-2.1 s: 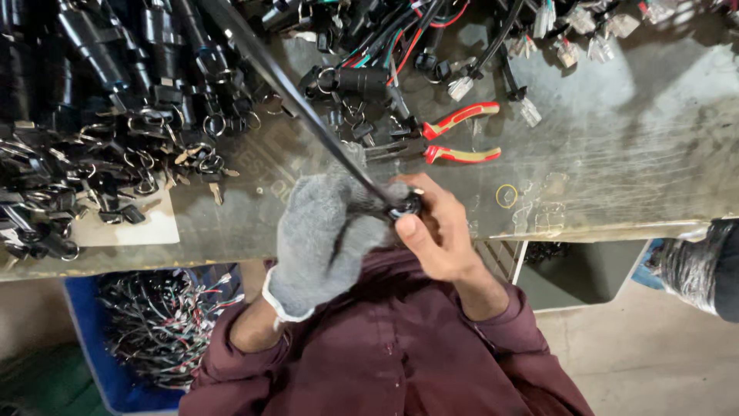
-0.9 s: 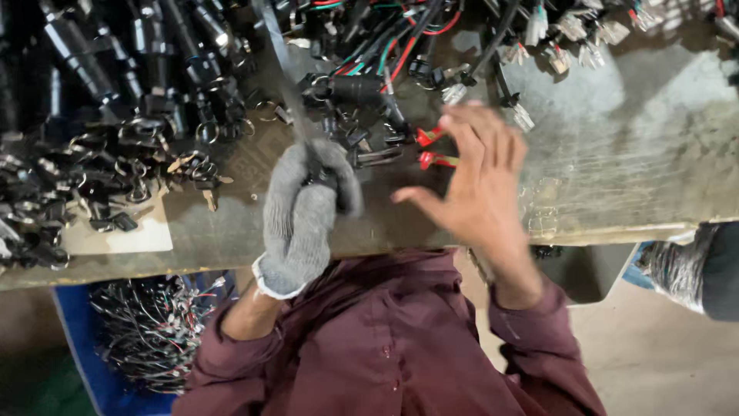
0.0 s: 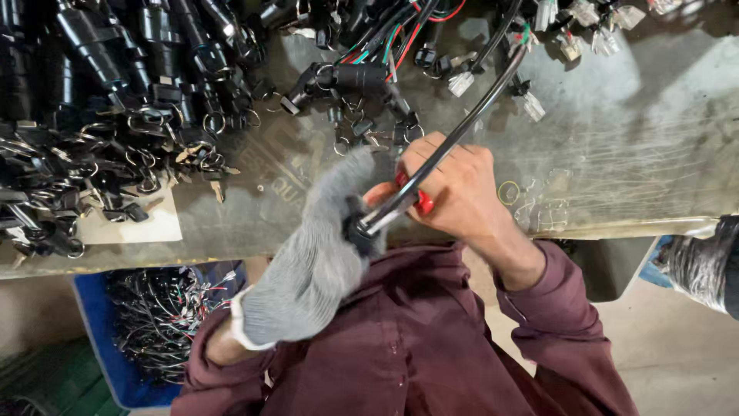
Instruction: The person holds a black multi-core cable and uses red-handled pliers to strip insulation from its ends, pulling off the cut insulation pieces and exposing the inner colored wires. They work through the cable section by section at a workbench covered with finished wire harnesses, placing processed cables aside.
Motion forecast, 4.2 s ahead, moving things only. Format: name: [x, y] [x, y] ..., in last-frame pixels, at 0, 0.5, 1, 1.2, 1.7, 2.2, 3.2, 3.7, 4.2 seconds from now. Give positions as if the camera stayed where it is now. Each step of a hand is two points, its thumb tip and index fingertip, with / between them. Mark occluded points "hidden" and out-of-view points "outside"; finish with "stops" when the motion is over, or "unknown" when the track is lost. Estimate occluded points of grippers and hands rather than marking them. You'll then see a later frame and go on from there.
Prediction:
red and yellow pliers: [413, 196] [415, 209] [429, 220] [421, 215] [433, 226] [426, 222] [422, 223] [459, 135] [459, 135]
black cable with key switch: [433, 159] [438, 146] [456, 138] [458, 133] [501, 205] [479, 158] [500, 203] hidden hidden
left hand: [365, 259]/[359, 179] [386, 245]/[362, 181] [389, 240]/[371, 187] [377, 228]/[377, 184] [396, 286]/[410, 208] [391, 243]/[387, 192] [391, 273]/[399, 200] [106, 166]/[67, 137] [362, 137]/[307, 36]
right hand: [372, 193]/[414, 179] [402, 210]/[404, 183] [410, 216]/[427, 193] [410, 221]/[419, 197] [408, 215]/[418, 199] [402, 210]/[423, 203] [382, 225]/[399, 201] [429, 112]/[456, 55] unknown

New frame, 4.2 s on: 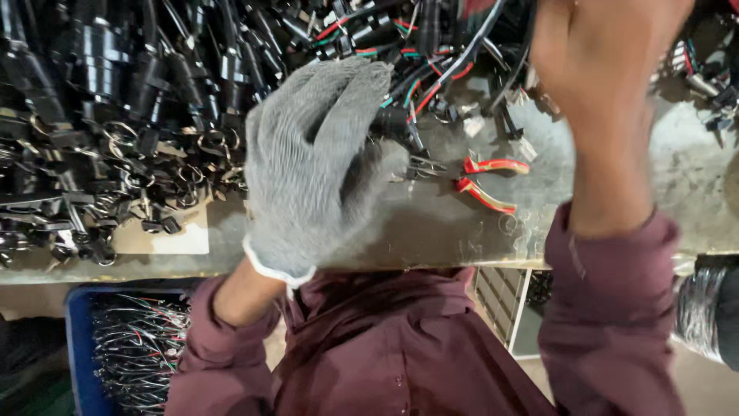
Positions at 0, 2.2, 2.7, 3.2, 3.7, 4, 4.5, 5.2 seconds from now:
red and yellow pliers: [471, 176] [471, 176] [471, 176] [471, 176] [471, 176] [471, 176] [471, 176] [456, 218]
black cable with key switch: hidden [397, 132] [302, 195] [355, 136] [335, 175] [333, 218] [396, 131] [444, 163]
left hand: [395, 165]/[365, 88] [376, 206]/[396, 180] [392, 231]/[360, 165] [394, 235]/[384, 176] [423, 249]/[438, 196] [414, 272]/[427, 246] [415, 213]/[420, 179] [394, 229]/[410, 204]

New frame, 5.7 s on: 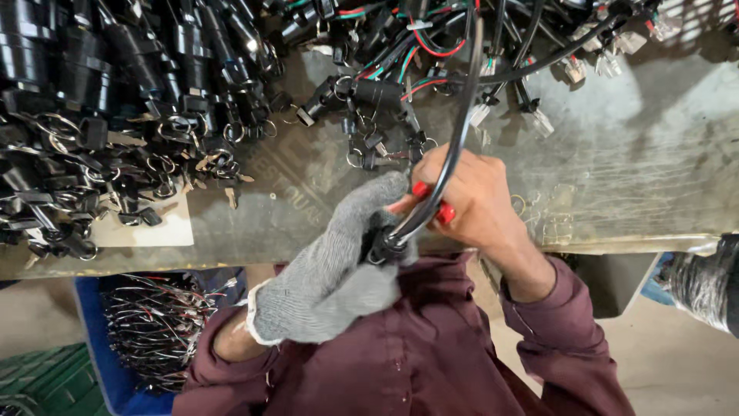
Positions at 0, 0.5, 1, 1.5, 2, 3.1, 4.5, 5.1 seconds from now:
red and yellow pliers: [432, 203] [424, 212] [415, 229] [404, 206] [437, 173] [442, 159] stops
black cable with key switch: [453, 156] [420, 144] [453, 139] [472, 176] [234, 227] hidden hidden hidden
black cable with key switch: [483, 80] [483, 80] [483, 80] [483, 80] [483, 80] [574, 185] [387, 106] [281, 236]
left hand: [388, 263]/[373, 190] [393, 237]/[369, 180] [381, 233]/[379, 182] [400, 286]/[408, 208] [273, 229]/[245, 188] [384, 267]/[415, 225] [364, 195]/[391, 153] [375, 233]/[345, 164]
right hand: [388, 206]/[423, 187] [397, 209]/[427, 196] [391, 235]/[414, 207] [375, 226]/[409, 206] [411, 204]/[441, 153] [591, 217]/[523, 249] [404, 213]/[397, 157] [419, 221]/[403, 187]

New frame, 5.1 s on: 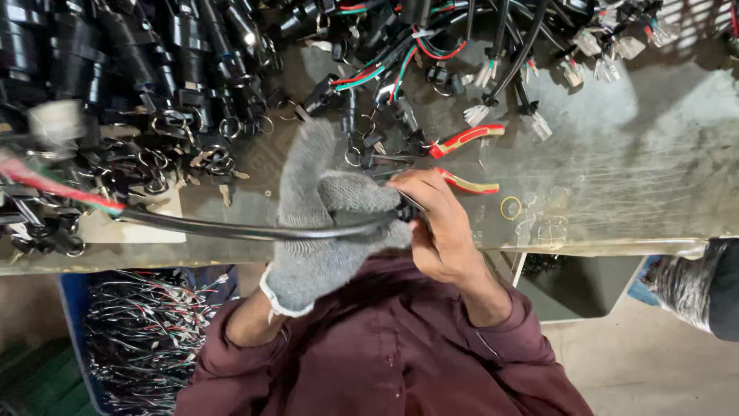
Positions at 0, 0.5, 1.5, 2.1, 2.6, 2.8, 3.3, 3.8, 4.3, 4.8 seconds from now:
black cable with key switch: [277, 233] [287, 189] [258, 226] [267, 229] [379, 108] [387, 110] [432, 109] [448, 142] [469, 177] [425, 143]
left hand: [374, 234]/[343, 163] [388, 233]/[383, 195] [386, 286]/[414, 245] [404, 286]/[413, 254] [413, 216]/[432, 174] [416, 216]/[432, 178] [420, 218]/[429, 177] [398, 260]/[401, 187] [376, 242]/[373, 194] [350, 220]/[362, 207]
right hand: [417, 221]/[402, 187] [404, 216]/[390, 189] [401, 264]/[367, 211] [413, 267]/[380, 225] [425, 226]/[439, 187] [434, 211]/[435, 184] [455, 226]/[464, 167] [424, 201]/[415, 183] [409, 222]/[397, 209] [416, 193]/[460, 138]

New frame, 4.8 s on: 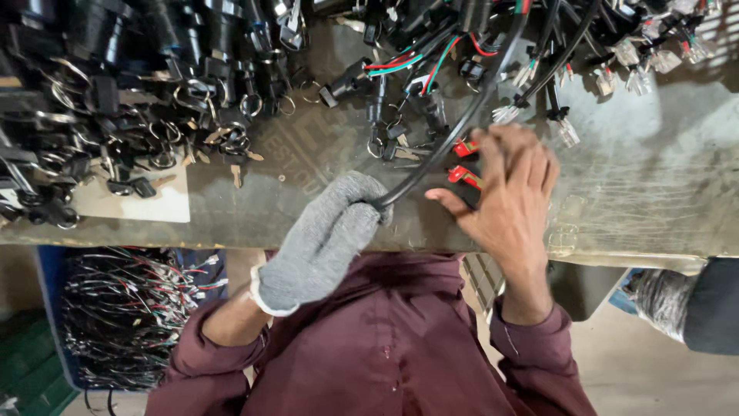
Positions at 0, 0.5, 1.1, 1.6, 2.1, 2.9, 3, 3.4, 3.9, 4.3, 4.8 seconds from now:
red and yellow pliers: [460, 162] [459, 216] [424, 205] [427, 207] [430, 220] [428, 208] [429, 209] [449, 223] [475, 170] stops
black cable with key switch: [448, 141] [469, 143] [470, 162] [469, 125] [485, 127] [477, 149] [482, 151] [509, 192] hidden hidden hidden
black cable with key switch: [499, 35] [499, 35] [499, 35] [499, 35] [499, 35] [499, 35] [499, 35] [499, 35] [492, 113] [488, 170] [398, 209]
left hand: [369, 215]/[382, 202] [385, 216]/[397, 205] [384, 258]/[393, 169] [401, 236]/[390, 180] [389, 224]/[405, 183] [389, 234]/[401, 168] [393, 231]/[406, 165] [431, 257]/[444, 186] [265, 115]/outside [429, 242]/[423, 157] [366, 250]/[375, 234]
right hand: [433, 192]/[485, 139] [431, 221]/[427, 183] [387, 200]/[415, 188] [397, 200]/[419, 182] [414, 225]/[432, 205] [411, 204]/[426, 185] [413, 203]/[432, 184] [397, 190]/[422, 182] [472, 77]/[508, 48] [495, 181]/[491, 173] [435, 214]/[398, 188]

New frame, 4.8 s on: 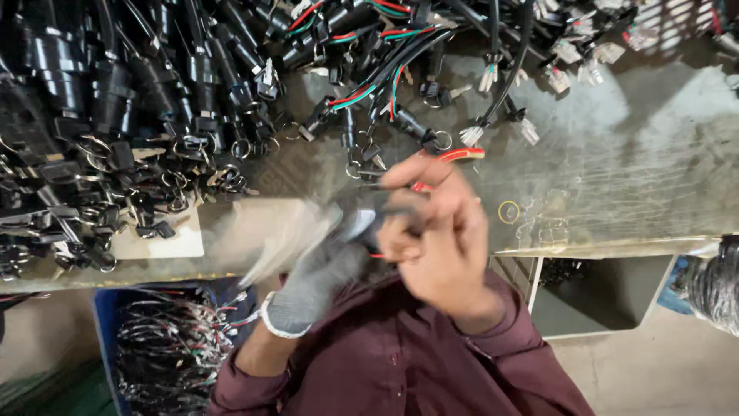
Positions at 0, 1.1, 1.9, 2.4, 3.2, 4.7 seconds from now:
red and yellow pliers: [445, 162] [445, 162] [445, 162] [445, 162] [445, 162] [406, 215]
black cable with key switch: [375, 220] [463, 268] [287, 232] [275, 215] [307, 184] [430, 172]
left hand: [362, 264]/[371, 249] [436, 288]/[427, 246] [376, 237]/[355, 205] [388, 243]/[369, 220] [387, 248]/[396, 216] [348, 248]/[353, 209]
right hand: [399, 218]/[365, 199] outside/[621, 316] [395, 226]/[388, 193] [415, 231]/[390, 203] [391, 240]/[369, 211] [395, 231]/[380, 194]

